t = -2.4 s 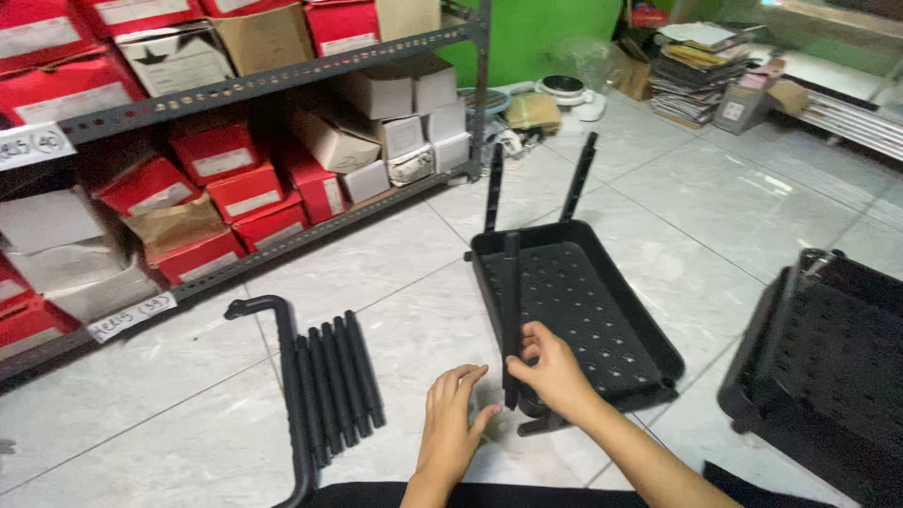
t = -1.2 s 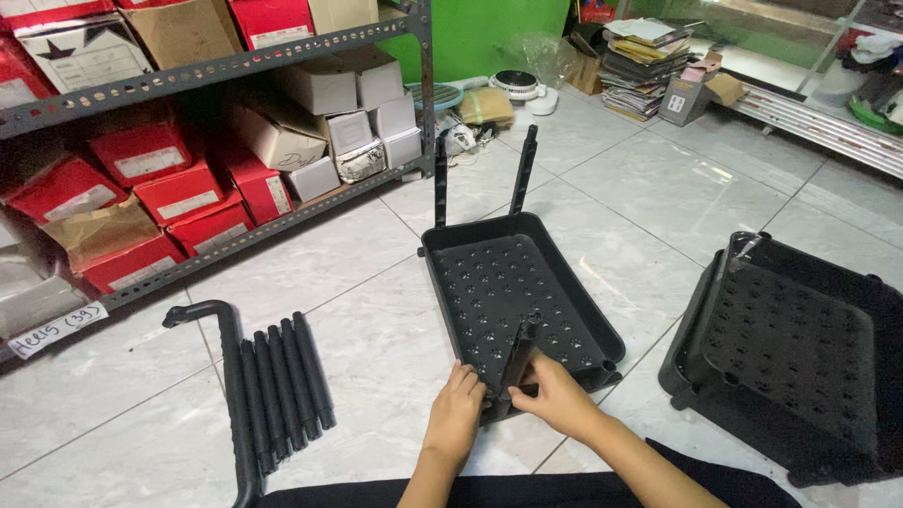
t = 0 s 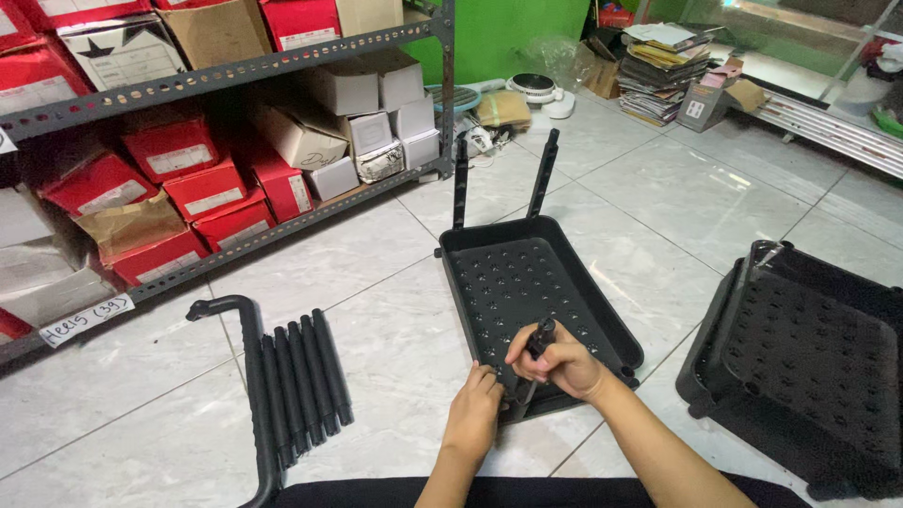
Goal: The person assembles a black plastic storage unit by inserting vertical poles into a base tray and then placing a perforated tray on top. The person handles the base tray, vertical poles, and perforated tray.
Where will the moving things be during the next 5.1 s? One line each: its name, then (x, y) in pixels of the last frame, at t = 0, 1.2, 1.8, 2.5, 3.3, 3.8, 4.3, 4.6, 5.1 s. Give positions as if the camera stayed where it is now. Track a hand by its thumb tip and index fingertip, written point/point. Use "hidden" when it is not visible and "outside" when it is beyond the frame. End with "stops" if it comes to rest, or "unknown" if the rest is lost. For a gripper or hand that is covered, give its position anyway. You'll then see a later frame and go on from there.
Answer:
black plastic pole: (531, 367) (531, 368) (532, 363) (527, 369) (523, 371) (534, 367) (532, 365) (525, 371) (439, 328)
left hand: (495, 398)/(499, 394) (497, 400)/(499, 395) (499, 399)/(499, 394) (495, 402)/(497, 397) (496, 404)/(496, 400) (495, 399)/(499, 397) (496, 402)/(497, 395) (510, 425)/(504, 401) (587, 415)/(602, 392)
right hand: (545, 364)/(519, 360) (527, 345)/(541, 359) (519, 324)/(520, 343) (507, 345)/(532, 361) (508, 358)/(537, 364) (518, 330)/(523, 356) (511, 330)/(522, 353) (525, 373)/(530, 348) (646, 369)/(620, 346)

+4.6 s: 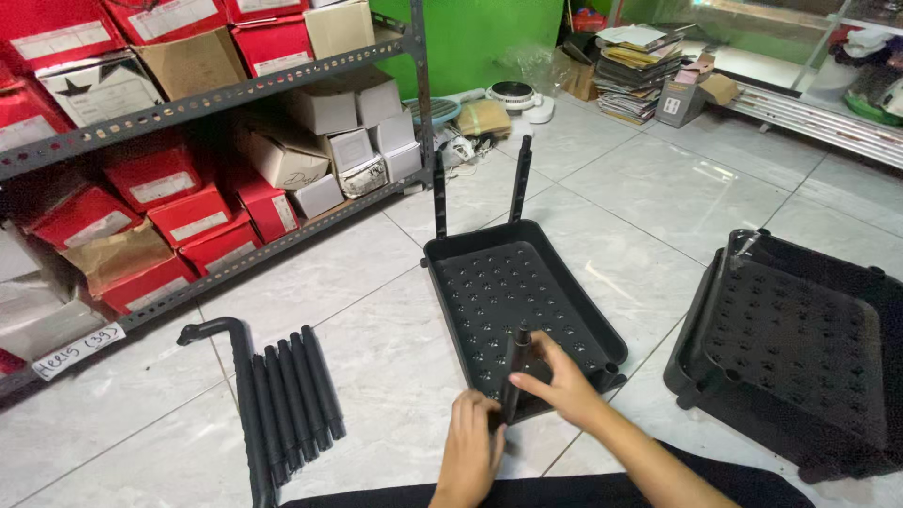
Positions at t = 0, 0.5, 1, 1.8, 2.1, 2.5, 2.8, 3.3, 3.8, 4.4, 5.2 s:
black plastic base tray: (522, 308) (518, 315) (513, 315) (504, 320) (502, 317) (506, 317) stops
black plastic pole: (514, 375) (422, 333) stops
black plastic pole: (322, 382) (322, 382) (322, 382) (322, 382) (322, 382) (322, 382) (322, 382) (322, 382) (322, 382) (335, 387) (403, 345)
left hand: (502, 430)/(494, 407) (579, 416)/(592, 392) (577, 393)/(581, 372) (543, 406)/(535, 393) (520, 405)/(518, 393) (507, 401)/(508, 392) (493, 413)/(503, 385) (352, 412)/(345, 388) (330, 432)/(307, 396) (338, 427)/(316, 397) (400, 419)/(375, 380)
right hand: (512, 378)/(516, 352) (636, 366)/(610, 345) (620, 369)/(612, 364) (576, 409)/(574, 392) (561, 410)/(560, 392) (547, 411)/(550, 399) (546, 414)/(547, 386) (388, 429)/(401, 402) (332, 413)/(348, 389) (339, 417)/(347, 387) (391, 395)/(409, 371)

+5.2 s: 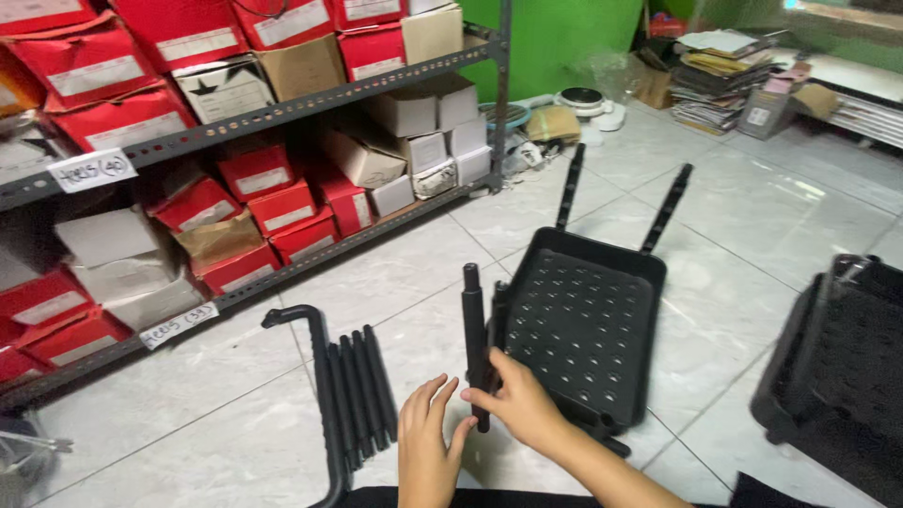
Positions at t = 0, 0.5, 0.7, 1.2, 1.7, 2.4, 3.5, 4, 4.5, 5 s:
black plastic base tray: (581, 327) (566, 320) stops
black plastic pole: (477, 347) (613, 337) (629, 348) (631, 359) (616, 386) (627, 387) (615, 385) stops
left hand: (473, 420)/(451, 379) (592, 430)/(584, 383) (590, 430)/(589, 388) (598, 438)/(582, 402) (599, 437)/(581, 405) (598, 439)/(582, 404) (596, 438)/(581, 403) (592, 433)/(581, 401) (595, 438)/(580, 405) (582, 429)/(576, 404)
right hand: (465, 395)/(481, 374) (590, 383)/(590, 353) (605, 388)/(605, 360) (606, 401)/(602, 373) (600, 419)/(594, 396) (620, 395)/(605, 372) (594, 377)/(626, 381) (602, 348)/(603, 376) (584, 376)/(609, 379) (598, 349)/(596, 372)

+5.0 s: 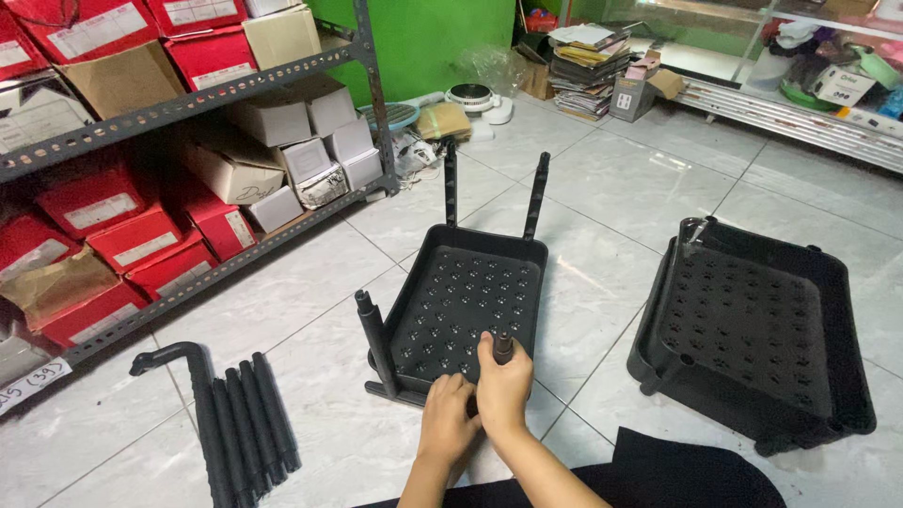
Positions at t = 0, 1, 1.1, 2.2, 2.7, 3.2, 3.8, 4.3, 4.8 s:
black perforated paw-print tray: (752, 322) (752, 322) (752, 322) (752, 322) (752, 322) (752, 322) (752, 309) (747, 310) (729, 242)
left hand: (483, 417)/(475, 394) (495, 422)/(480, 394) (494, 422)/(479, 393) (495, 426)/(479, 396) (498, 416)/(457, 380) (666, 389)/(645, 351) (749, 395)/(760, 361) (735, 373)/(744, 366) (708, 321)/(730, 307)
right hand: (484, 338)/(485, 360) (486, 335)/(490, 360) (477, 341)/(488, 360) (484, 368)/(490, 358) (509, 390)/(515, 353) (653, 377)/(670, 341) (794, 419)/(820, 379) (797, 433)/(819, 401) (784, 379)/(810, 350)

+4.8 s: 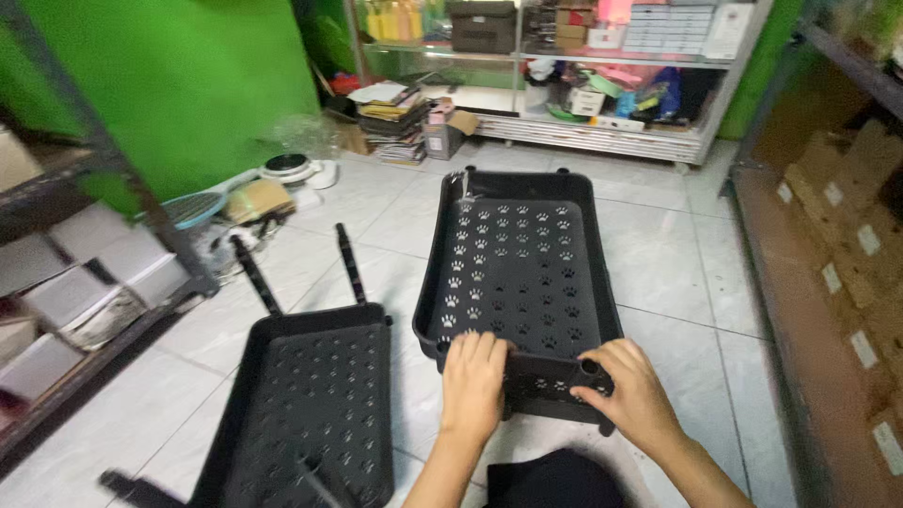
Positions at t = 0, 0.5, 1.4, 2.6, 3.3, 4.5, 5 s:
black plastic base tray: (303, 409) (303, 409) (303, 409) (303, 409) (303, 409) (313, 476) (313, 484)
black plastic pole: (322, 481) (322, 481) (322, 481) outside outside hidden hidden
black perforated paw-print tray: (514, 271) (368, 249) (205, 330) (229, 323) (231, 330) (252, 331) (256, 332)
left hand: (494, 366)/(506, 347) (330, 405)/(335, 366) (222, 477)/(209, 448) (238, 468)/(231, 438) (239, 471)/(226, 439) outside/(86, 468) outside/(99, 478)
right hand: (576, 393)/(585, 359) (419, 420)/(430, 369) (283, 488)/(276, 406) (300, 485)/(368, 375) (294, 490)/(351, 380) (319, 474)/(313, 410) (324, 461)/(312, 395)

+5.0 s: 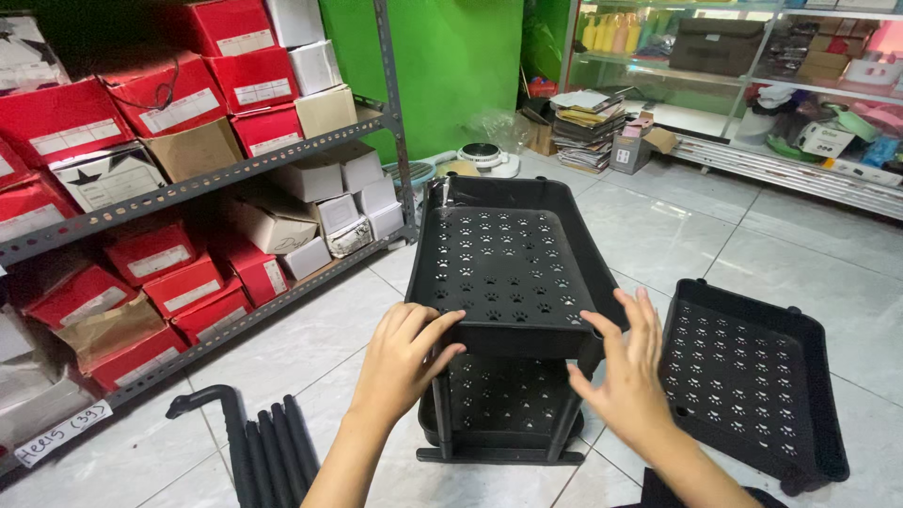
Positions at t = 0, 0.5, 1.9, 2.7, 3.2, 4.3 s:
black plastic base tray: (501, 402) (480, 415) (499, 413) (498, 411) (491, 422) (491, 396)
black plastic pole: (443, 409) (443, 409) (486, 421) (484, 424) (484, 424) hidden
left hand: (460, 349)/(459, 312) (458, 355)/(453, 311) (468, 350)/(471, 329) (467, 363)/(462, 321) (472, 369)/(457, 345) (486, 335)/(469, 312)
right hand: (568, 367)/(584, 311) (478, 353)/(470, 315) (483, 392)/(525, 357) (494, 383)/(518, 335) (480, 384)/(491, 343) (506, 370)/(499, 332)

